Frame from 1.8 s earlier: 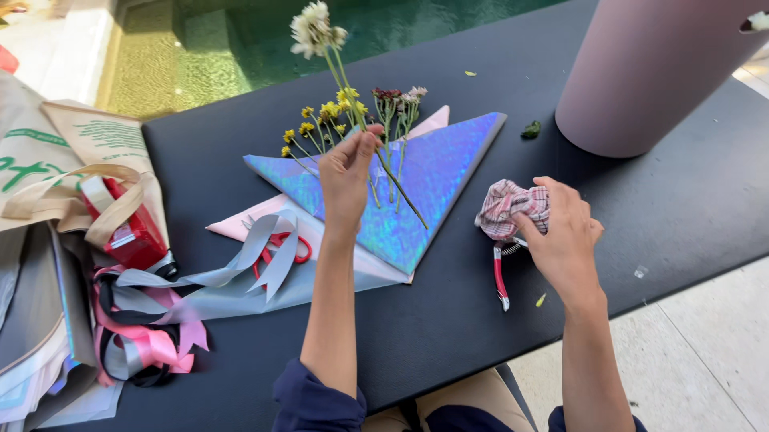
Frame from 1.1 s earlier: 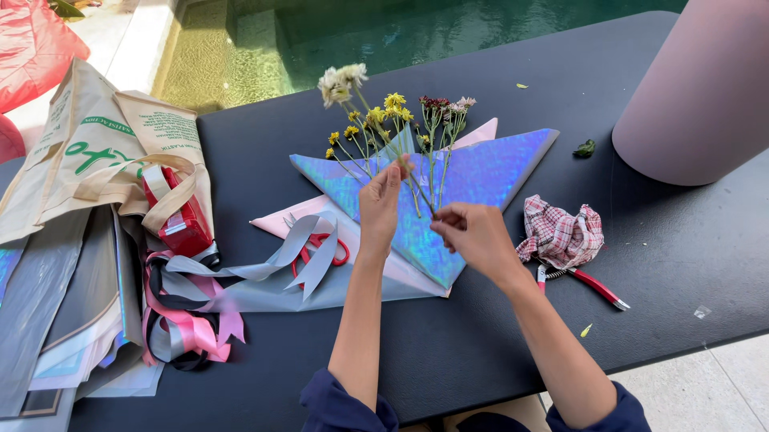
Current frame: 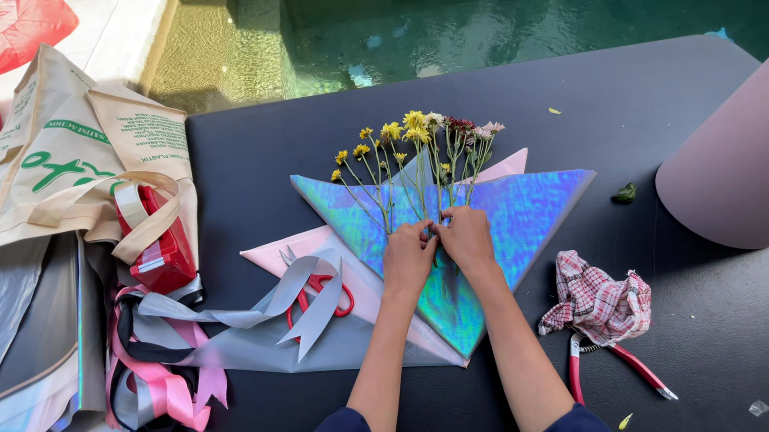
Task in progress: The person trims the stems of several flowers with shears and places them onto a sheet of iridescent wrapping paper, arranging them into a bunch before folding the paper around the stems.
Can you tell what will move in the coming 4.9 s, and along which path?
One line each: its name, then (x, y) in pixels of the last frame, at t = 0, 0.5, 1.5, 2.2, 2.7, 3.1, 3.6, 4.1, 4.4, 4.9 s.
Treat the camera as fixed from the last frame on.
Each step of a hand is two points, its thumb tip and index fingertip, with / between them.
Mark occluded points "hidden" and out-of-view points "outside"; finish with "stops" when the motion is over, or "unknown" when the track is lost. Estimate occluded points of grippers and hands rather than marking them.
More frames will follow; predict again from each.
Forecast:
piece of clear tape: hidden hidden hidden hidden hidden hidden hidden hidden (166, 280) (211, 262)
left hand: (434, 240)/(430, 225) (436, 238)/(430, 224) (435, 240)/(435, 232) (414, 226)/(417, 221) (170, 285)/(153, 269) (148, 282)/(156, 269) (127, 275)/(151, 267) (153, 272)/(166, 271) (172, 275)/(180, 277) (201, 257)/(212, 257)
right hand: (435, 227)/(443, 215) (438, 221)/(446, 210) (444, 219)/(445, 217) (437, 216)/(439, 211) (244, 275)/(236, 270) (155, 247)/(164, 250) (143, 263)/(151, 269) (156, 258)/(157, 279) (170, 252)/(168, 274) (210, 259)/(215, 257)

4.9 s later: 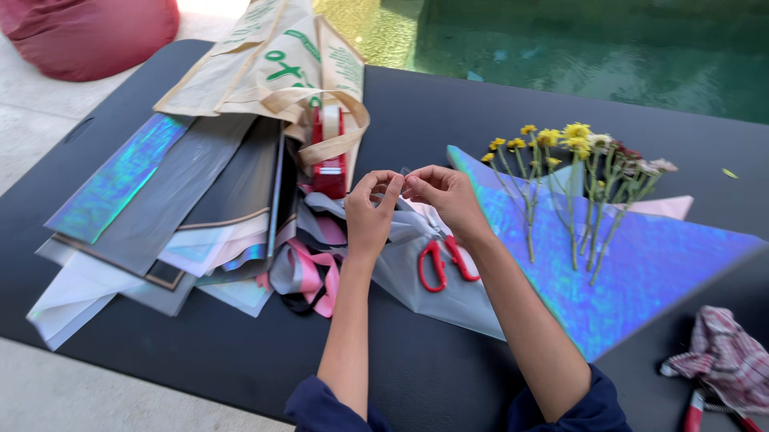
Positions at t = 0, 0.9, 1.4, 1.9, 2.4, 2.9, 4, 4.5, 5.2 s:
piece of clear tape: (402, 182) (604, 222) (606, 226) (595, 230) (592, 227) (588, 210) (587, 209) (593, 206) (588, 212)
left hand: (400, 174)/(401, 179) (594, 230)/(598, 227) (588, 247)/(589, 235) (583, 253)/(584, 236) (584, 252)/(577, 231) stops
right hand: (406, 178)/(405, 179) (603, 229)/(618, 212) (614, 220)/(615, 220) (603, 234)/(602, 233) (601, 226)/(598, 226) (595, 209)/(594, 215) (594, 211)/(600, 212) (605, 209)/(604, 205) (609, 250)/(598, 215)

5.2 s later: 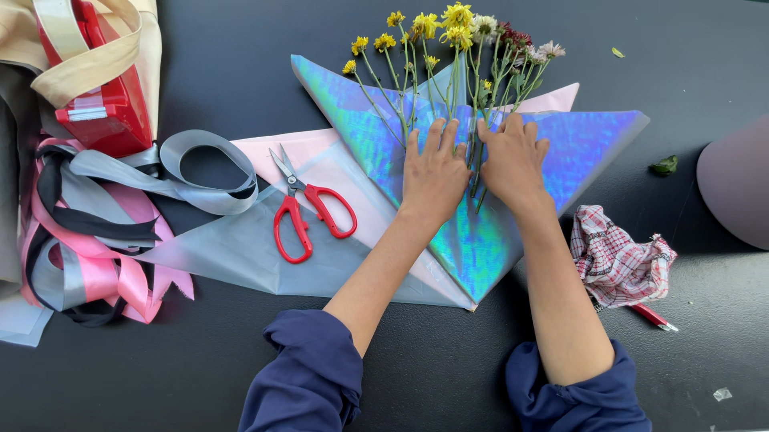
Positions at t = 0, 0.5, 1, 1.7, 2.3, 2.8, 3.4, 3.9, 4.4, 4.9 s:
right hand: (495, 164)/(482, 124) (472, 154)/(467, 122) (504, 163)/(476, 129) (514, 170)/(480, 154) (505, 165)/(478, 149) (473, 168)/(467, 158) (524, 163)/(496, 136) (504, 199)/(484, 166) (510, 201)/(485, 167) (513, 160)/(495, 117)

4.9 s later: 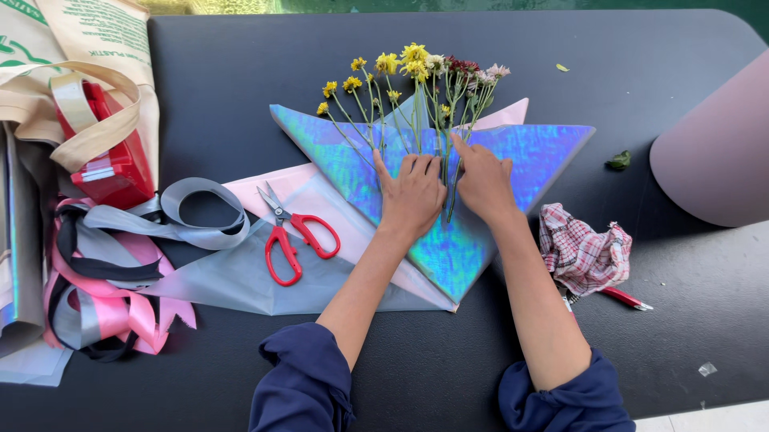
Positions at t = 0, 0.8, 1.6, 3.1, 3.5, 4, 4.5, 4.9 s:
red-handled scissors: (290, 229) (290, 229) (290, 229) (290, 229) (290, 229) (301, 230) (341, 211) (522, 191)
left hand: (435, 180)/(436, 159) (435, 159)/(424, 144) (428, 162)/(427, 158) (414, 167)/(414, 151) (369, 211)/(375, 186) (266, 204)/(283, 180) (258, 202)/(271, 172) (450, 246)/(439, 213)
right hand: (475, 174)/(454, 138) (464, 178)/(445, 140) (464, 179)/(439, 145) (466, 173)/(457, 134) (411, 192)/(399, 174) (281, 285)/(299, 219) (319, 253)/(361, 190) (490, 213)/(540, 194)

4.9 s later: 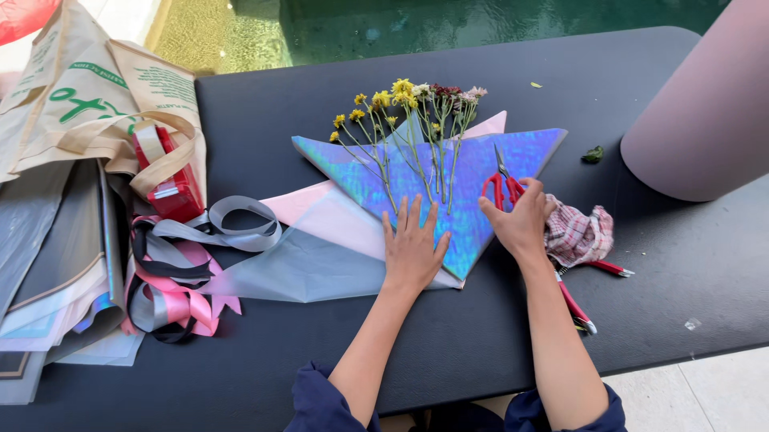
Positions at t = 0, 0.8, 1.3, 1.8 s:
red-handled scissors: (503, 182) (562, 190) stops
left hand: (448, 232)/(436, 207) (378, 208)/(376, 189) (326, 215)/(304, 197) (420, 220)/(399, 205)
right hand: (480, 204)/(521, 185) (527, 204)/(563, 191) (466, 212)/(485, 197) (471, 208)/(508, 189)

